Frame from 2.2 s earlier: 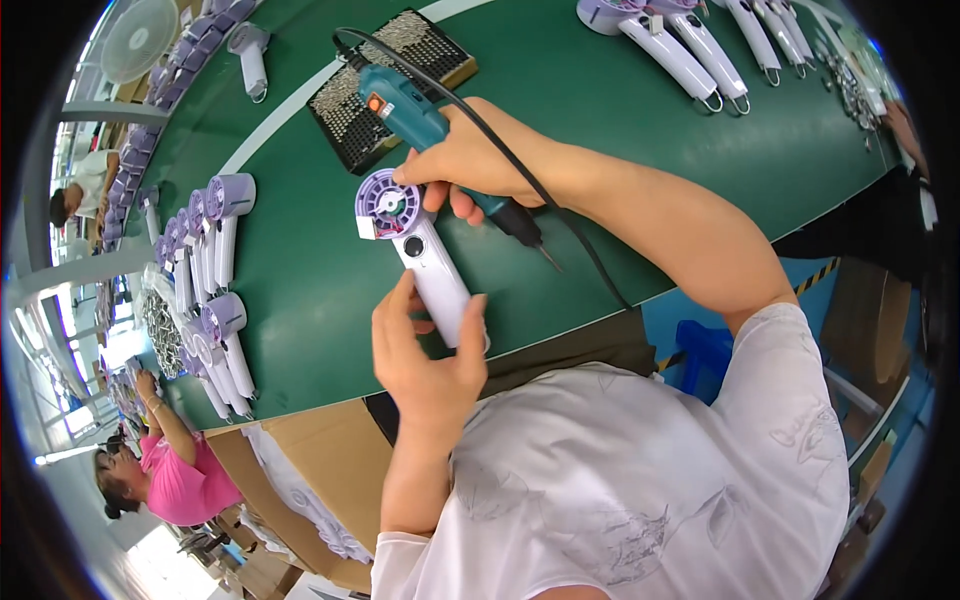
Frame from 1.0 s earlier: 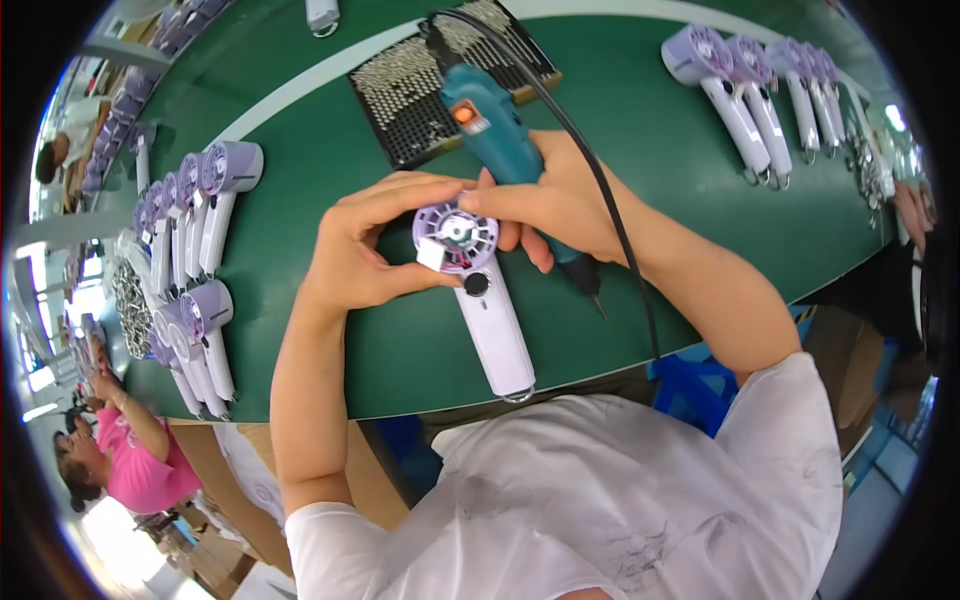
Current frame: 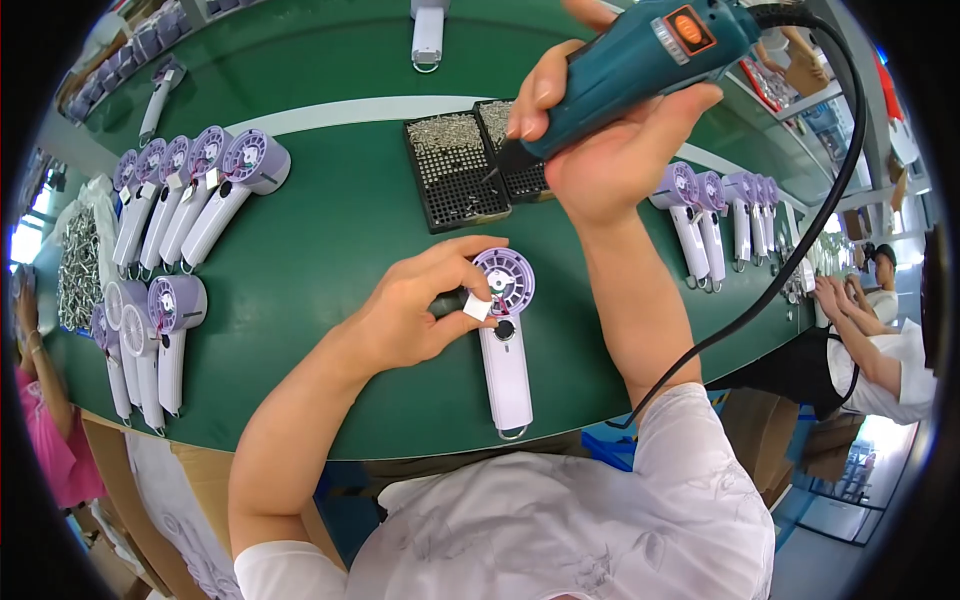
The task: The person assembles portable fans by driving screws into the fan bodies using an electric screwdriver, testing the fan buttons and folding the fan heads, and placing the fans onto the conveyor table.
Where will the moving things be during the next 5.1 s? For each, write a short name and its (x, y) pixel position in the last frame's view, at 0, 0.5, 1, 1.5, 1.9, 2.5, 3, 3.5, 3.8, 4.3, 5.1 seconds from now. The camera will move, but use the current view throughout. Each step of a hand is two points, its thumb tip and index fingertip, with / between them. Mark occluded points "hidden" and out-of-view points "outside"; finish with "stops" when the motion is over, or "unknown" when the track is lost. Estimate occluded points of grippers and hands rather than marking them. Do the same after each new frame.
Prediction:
teal electric screwdriver: (622, 78) (500, 58) (498, 60) (507, 66) (503, 61) (710, 181) (706, 186) (706, 185) (687, 182) (581, 242) (721, 119)
left hand: (487, 316)/(486, 292) (490, 312)/(484, 285) (488, 315)/(481, 287) (488, 314)/(483, 285) (495, 316)/(483, 284) (490, 317)/(464, 286) (475, 322)/(455, 295) (471, 324)/(458, 298) (474, 320)/(461, 296) (482, 314)/(487, 274) (490, 315)/(467, 288)
right hand: (732, 103)/(560, 23) (627, 49)/(465, 2) (622, 76)/(473, 15) (555, 48)/(449, 41) (409, 71)/(430, 87) (608, 156)/(572, 158) (578, 186)/(554, 184) (540, 222)/(554, 173) (514, 227)/(525, 194) (460, 278)/(480, 250) (732, 86)/(636, 65)

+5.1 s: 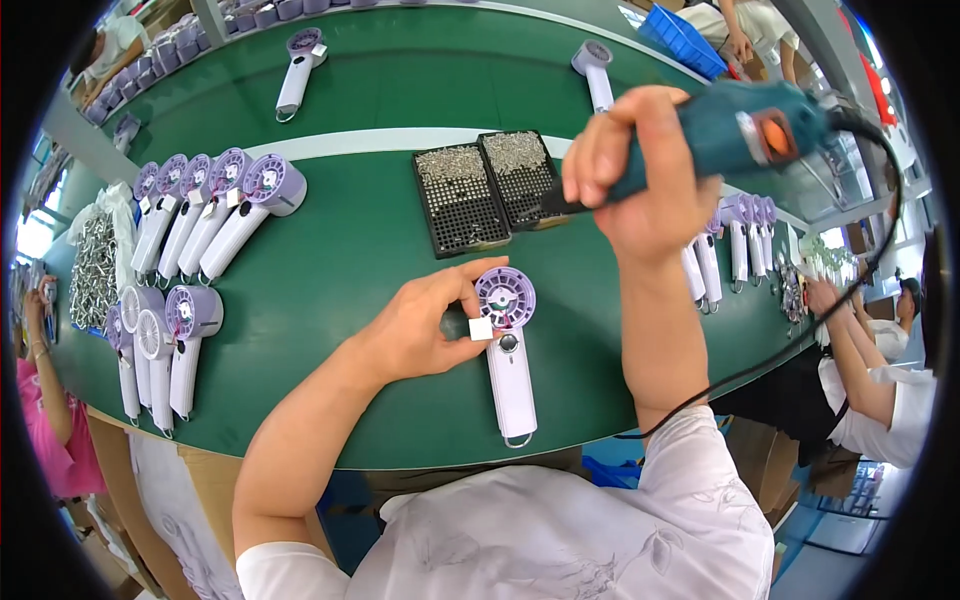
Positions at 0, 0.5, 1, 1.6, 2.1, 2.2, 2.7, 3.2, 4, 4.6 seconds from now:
teal electric screwdriver: (693, 147) (613, 110) (620, 118) (616, 121) (601, 118) (609, 119) (686, 190) (649, 187) (641, 169) (582, 100)
right hand: (702, 115)/(615, 103) (726, 144)/(602, 49) (583, 96)/(566, 88) (577, 95)/(564, 99) (553, 96)/(549, 113) (561, 96)/(555, 109) (663, 166)/(608, 165) (547, 187)/(550, 192) (569, 181)/(546, 190) (530, 82)/(523, 100)

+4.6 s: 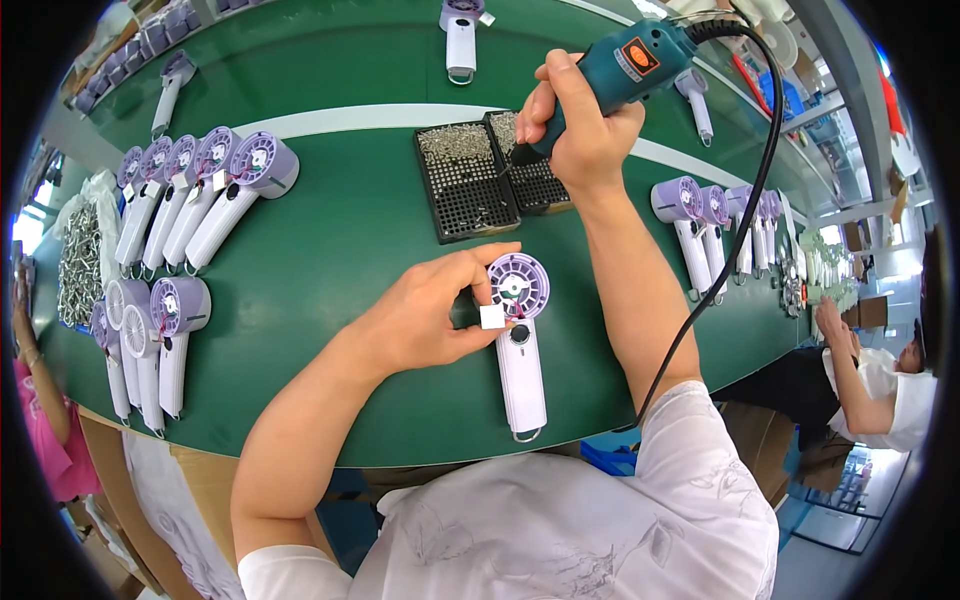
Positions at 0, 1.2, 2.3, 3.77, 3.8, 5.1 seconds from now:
teal electric screwdriver: (607, 82) (779, 269) (642, 226) (783, 341) (784, 340) hidden
purple handheld fan: (521, 345) (520, 345) (513, 348) (680, 212) stops
purple handheld fan: (461, 36) (461, 36) (461, 36) (461, 36) (461, 36) (387, 174)
purple handheld fan with white grille: (694, 102) (694, 102) (694, 102) (694, 102) (694, 102) (754, 131)
left hand: (499, 326)/(478, 300) (502, 321)/(477, 291) (480, 313)/(455, 283) (645, 184)/(638, 140) (645, 188)/(640, 141) (398, 232)/(376, 173)
right hand: (553, 59)/(543, 78) (710, 175)/(668, 175) (541, 234)/(554, 239) (753, 321)/(757, 297) (755, 322)/(759, 298) (734, 153)/(738, 147)

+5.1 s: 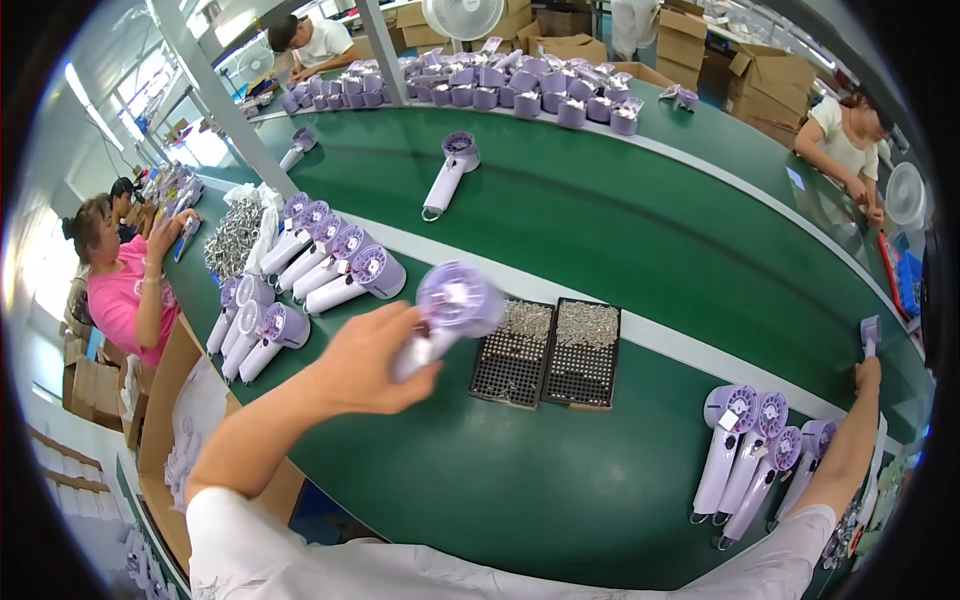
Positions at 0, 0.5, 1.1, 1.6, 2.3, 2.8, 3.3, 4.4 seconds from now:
purple handheld fan: (435, 327) (408, 311) (406, 290) stops
purple handheld fan with white grille: (870, 342) (866, 345) (765, 300) (318, 377) (296, 355) (305, 359) stops
purple handheld fan: (450, 172) (450, 172) (450, 172) (450, 172) (450, 172) (531, 177) (541, 175) (424, 420)
left hand: (434, 369)/(436, 320) (404, 340)/(395, 299) (387, 387)/(368, 356) (305, 443)/(278, 404) (303, 396)/(289, 373) (302, 439)/(296, 423) (336, 422)/(337, 395) (436, 444)/(486, 394)
right hand: (854, 364)/(861, 356) (870, 367)/(870, 366) (752, 363)/(749, 360) (312, 403)/(323, 420) (307, 340)/(323, 352) (496, 206)/(521, 197) (524, 205)/(538, 205) (454, 469)/(465, 439)

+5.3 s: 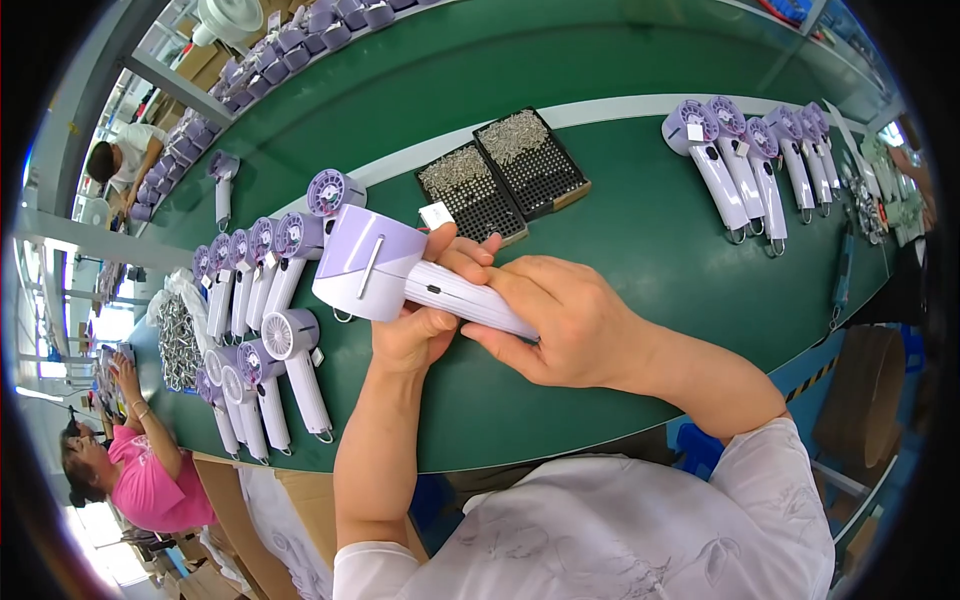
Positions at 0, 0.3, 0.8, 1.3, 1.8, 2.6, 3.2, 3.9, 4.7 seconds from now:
purple handheld fan: (420, 280) (429, 295) (437, 274) (442, 263) (435, 268) (436, 266) (435, 266) (435, 265) (452, 243)
left hand: (446, 336)/(452, 224) (455, 354)/(474, 240) (472, 316)/(468, 220) (501, 295)/(483, 224) (487, 295)/(508, 240) (492, 307)/(515, 250) (488, 308)/(512, 253) unknown
right hand: (488, 328)/(490, 282) (489, 335)/(496, 295) (491, 317)/(503, 279) (509, 299)/(511, 246) (513, 290)/(504, 249) (505, 303)/(495, 262) (505, 303)/(495, 261) (503, 304)/(497, 261) (507, 294)/(516, 250)

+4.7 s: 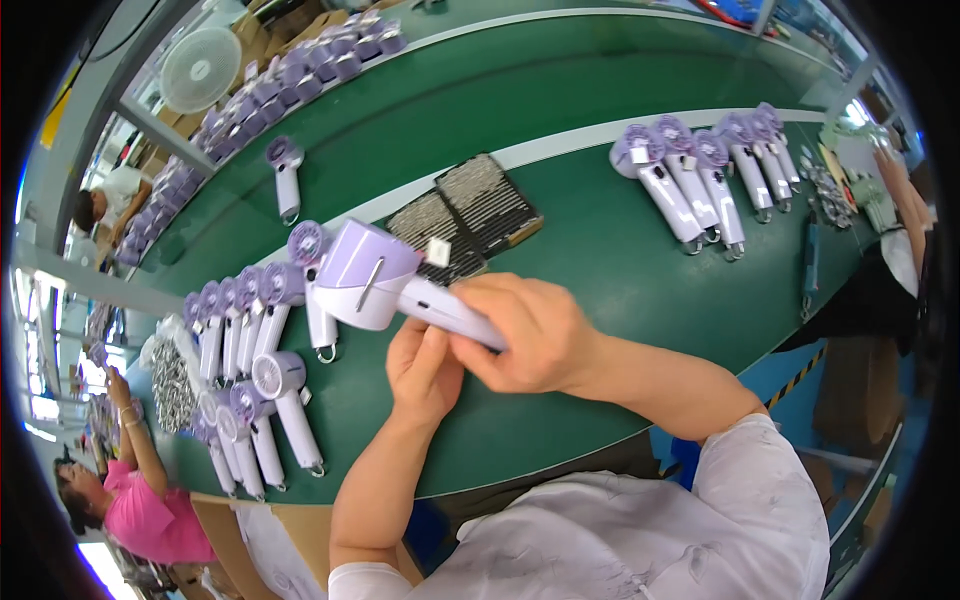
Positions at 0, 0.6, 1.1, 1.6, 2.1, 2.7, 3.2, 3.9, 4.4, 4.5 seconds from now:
purple handheld fan: (408, 291) (357, 317) (396, 322) (416, 336) (416, 346) (420, 351) (424, 347) (365, 328) (378, 317) (380, 313)
left hand: (426, 338)/(443, 301) (390, 340)/(391, 302) (429, 350)/(419, 298) (450, 368)/(443, 304) (460, 372)/(443, 309) (440, 374)/(440, 319) (468, 365)/(443, 312) (399, 366)/(409, 311) (435, 355)/(444, 300) (436, 351)/(445, 300)
right hand: (459, 332)/(461, 292) (427, 356)/(424, 312) (453, 338)/(436, 299) (475, 350)/(477, 325) (476, 359)/(478, 334) (473, 370)/(489, 343) (480, 362)/(493, 346) (453, 360)/(462, 318) (460, 353)/(464, 317) (458, 351)/(466, 317)

